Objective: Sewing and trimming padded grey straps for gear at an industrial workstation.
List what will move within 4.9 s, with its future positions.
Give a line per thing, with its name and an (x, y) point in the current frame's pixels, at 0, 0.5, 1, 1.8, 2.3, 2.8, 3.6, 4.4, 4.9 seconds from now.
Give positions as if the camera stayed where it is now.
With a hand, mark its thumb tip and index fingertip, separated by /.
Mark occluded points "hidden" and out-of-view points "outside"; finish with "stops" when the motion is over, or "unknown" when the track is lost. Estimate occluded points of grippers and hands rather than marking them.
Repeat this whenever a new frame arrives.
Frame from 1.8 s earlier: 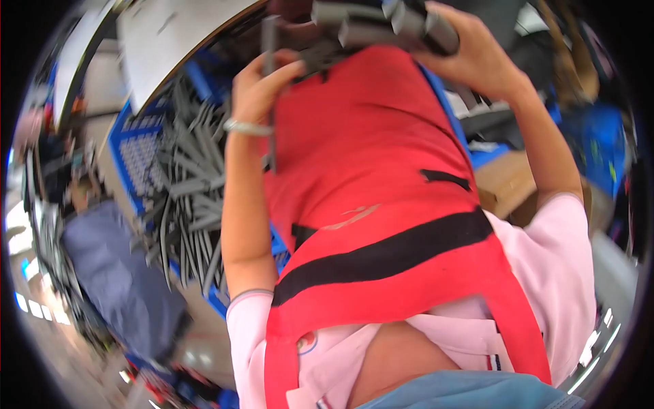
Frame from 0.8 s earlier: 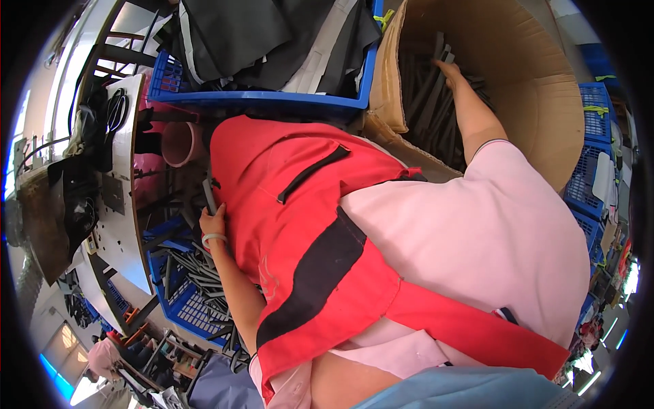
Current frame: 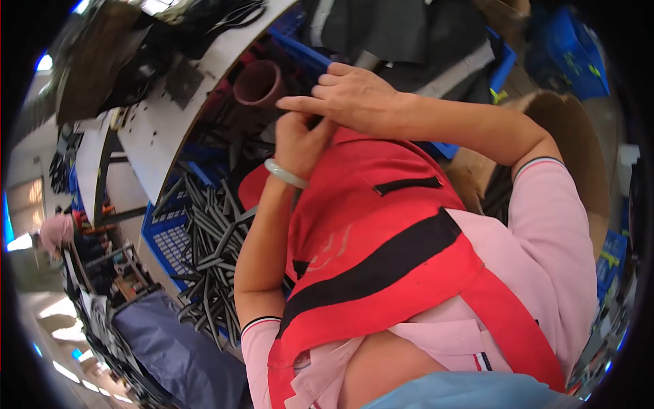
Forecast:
bundle of grey padded straps: hidden (293, 109) (210, 29) (202, 26) (216, 91) (242, 59) (224, 35) (201, 23) (245, 102)
chain of linked grey padded straps: (312, 118) (219, 155) (154, 126) (157, 102) (200, 144) (197, 168) (181, 131) (161, 94) (220, 100)
left hand: (331, 122)/(328, 120) (254, 150)/(259, 156) (164, 95)/(167, 93) (161, 84)/(165, 82) (187, 93)/(185, 93) (199, 120)/(206, 116) (179, 108)/(186, 103) (158, 84)/(162, 82) (210, 80)/(212, 81)
right hand: (336, 113)/(298, 105) (282, 131)/(264, 129) (198, 56)/(185, 49) (190, 51)/(186, 44) (211, 130)/(198, 130) (235, 82)/(217, 77) (221, 49)/(206, 39) (200, 39)/(195, 25) (225, 147)/(219, 144)

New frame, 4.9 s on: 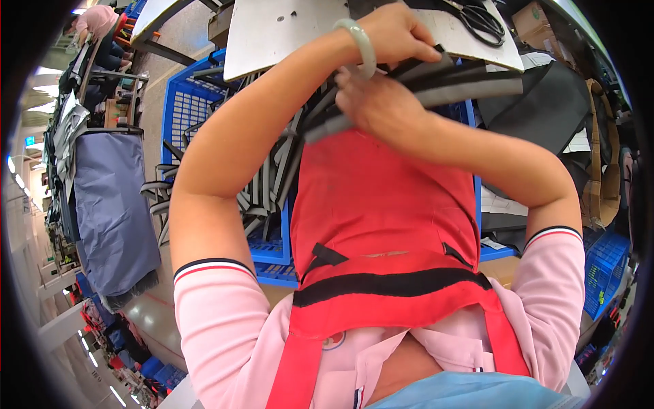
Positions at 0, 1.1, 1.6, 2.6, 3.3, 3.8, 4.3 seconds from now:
bundle of grey padded straps: (424, 94) (463, 1) outside (468, 33) outside (492, 2) (413, 89)
chain of linked grey padded straps: (409, 67) outside outside (343, 54) outside outside (350, 71)
left hand: (425, 47)/(418, 44) outside outside (368, 30)/(367, 50) outside outside (378, 62)/(378, 64)
right hand: (364, 103)/(362, 95) (471, 15)/outside (472, 3)/outside (481, 55)/(476, 17) (470, 16)/outside (483, 14)/outside (409, 88)/(396, 73)

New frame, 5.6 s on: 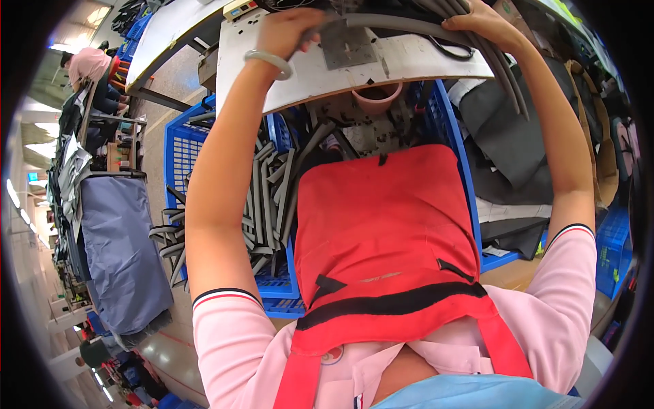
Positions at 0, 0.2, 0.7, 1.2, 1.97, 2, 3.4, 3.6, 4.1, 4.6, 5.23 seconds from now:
bundle of grey padded straps: (465, 22) (522, 88) (548, 322) (485, 319) hidden hidden hidden hidden hidden hidden hidden
chain of linked grey padded straps: (315, 29) (277, 68) (257, 69) (260, 71) (351, 187) (353, 197) (319, 40) (318, 32) (294, 68) (322, 81) (341, 92)
bundle of grey padded straps: hidden hidden hidden hidden (451, 170) (449, 172) (412, 29) (412, 20) (482, 50) (475, 55) (422, 142)
black-handled scissors: (449, 45) (449, 45) (449, 45) (449, 45) (449, 45) (449, 45) hidden hidden (442, 34) (458, 43) (393, 126)
left hand: (312, 14)/(318, 15) (280, 55)/(279, 57) (259, 60)/(258, 65) (262, 60)/(261, 68) (379, 191)/(381, 182) (373, 199)/(376, 192) (330, 30)/(327, 31) (325, 24)/(325, 26) (297, 53)/(302, 60) (324, 69)/(327, 72) (345, 80)/(346, 75)
right hand: (450, 27)/(442, 14) (506, 76)/(501, 52) (559, 307)/(560, 316) (542, 325)/(546, 337) (444, 174)/(430, 169) (451, 170)/(437, 167) (378, 33)/(373, 11) (378, 24)/(385, 17) (453, 38)/(456, 22) (465, 59)/(464, 45) (388, 154)/(399, 129)

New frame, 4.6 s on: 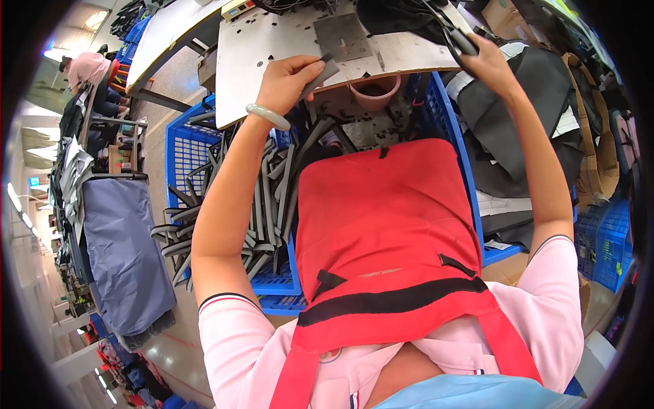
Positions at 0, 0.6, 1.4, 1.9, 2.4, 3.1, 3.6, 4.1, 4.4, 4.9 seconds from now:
chain of linked grey padded straps: (319, 76) (338, 86) (315, 9) (324, 106) (320, 138) (332, 151) (334, 157) (300, 54) (308, 39) (305, 13)
bundle of grey padded straps: (470, 47) (419, 133) (442, 36) (411, 102) (417, 116) (414, 132) (404, 129) (430, 34) (422, 26) (404, 5)
black-handled scissors: (452, 36) (389, 117) (420, 27) (430, 41) stops
left hand: (321, 64)/(324, 67) (341, 74)/(343, 70) (324, 7)/(316, 5) (362, 88)/(354, 96) (365, 101)/(358, 113) (356, 128)/(358, 125) (346, 147)/(354, 143) (342, 36)/(337, 32) (335, 26)/(332, 25) (312, 1)/(309, 7)
right hand: (459, 51)/(459, 38) (385, 145)/(396, 121) (425, 34)/(430, 23) (381, 104)/(374, 84) (388, 117)/(377, 97) (377, 147)/(366, 132) (394, 158)/(369, 128) (391, 43)/(390, 21) (382, 34)/(376, 9) (382, 8)/outside

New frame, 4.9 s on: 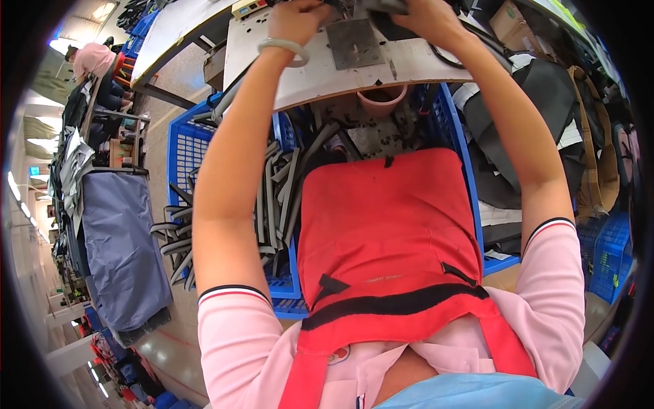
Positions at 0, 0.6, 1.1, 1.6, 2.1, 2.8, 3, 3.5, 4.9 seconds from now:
chain of linked grey padded straps: (319, 16) (322, 107) (328, 52) (335, 31) (381, 84) (333, 50) (331, 41) (327, 36) (324, 46)
bundle of grey padded straps: (419, 14) (420, 75) (424, 37) (416, 15) (397, 114) (444, 34) (440, 25) (441, 19) (460, 29)
left hand: (328, 5)/(323, 10) (345, 90)/(339, 108) (351, 43)/(347, 42) (345, 20)/(344, 22) (399, 56)/(391, 55) (343, 49)/(337, 44) (341, 35)/(335, 32) (338, 25)/(338, 24) (331, 37)/(329, 35)
right hand: (398, 16)/(405, 4) (401, 81)/(392, 61) (403, 52)/(402, 20) (395, 31)/(402, 10) (335, 151)/(328, 144) (433, 51)/(430, 12) (423, 42)/(424, 1) (420, 36)/outside (437, 36)/(437, 14)

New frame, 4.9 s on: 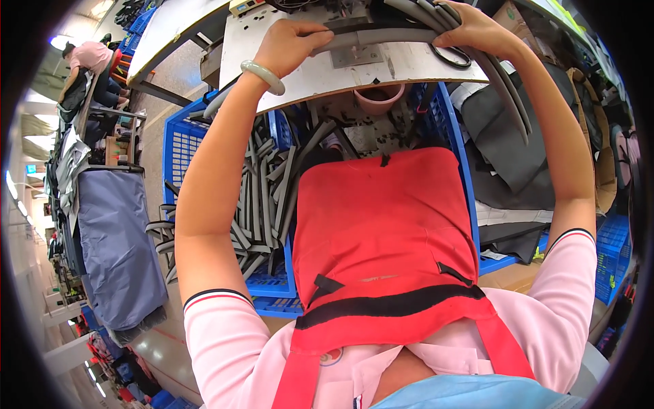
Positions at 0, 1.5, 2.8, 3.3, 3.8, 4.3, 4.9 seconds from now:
chain of linked grey padded straps: (322, 44) (306, 111) (304, 23) (370, 82) (321, 73) (325, 35) (321, 30)
bundle of grey padded straps: (460, 29) (451, 63) (460, 11) (416, 104) (469, 51) (465, 19) (467, 15)
left hand: (329, 35)/(327, 33) (335, 89)/(339, 100) (311, 13)/(315, 15) (392, 72)/(388, 76) (344, 66)/(339, 65) (337, 27)/(333, 29) (334, 19)/(333, 23)
right hand: (436, 35)/(437, 13) (445, 84)/(435, 49) (449, 25)/(447, 17) (373, 138)/(361, 128) (459, 66)/(450, 44) (450, 33)/(444, 20) (448, 20)/(441, 9)

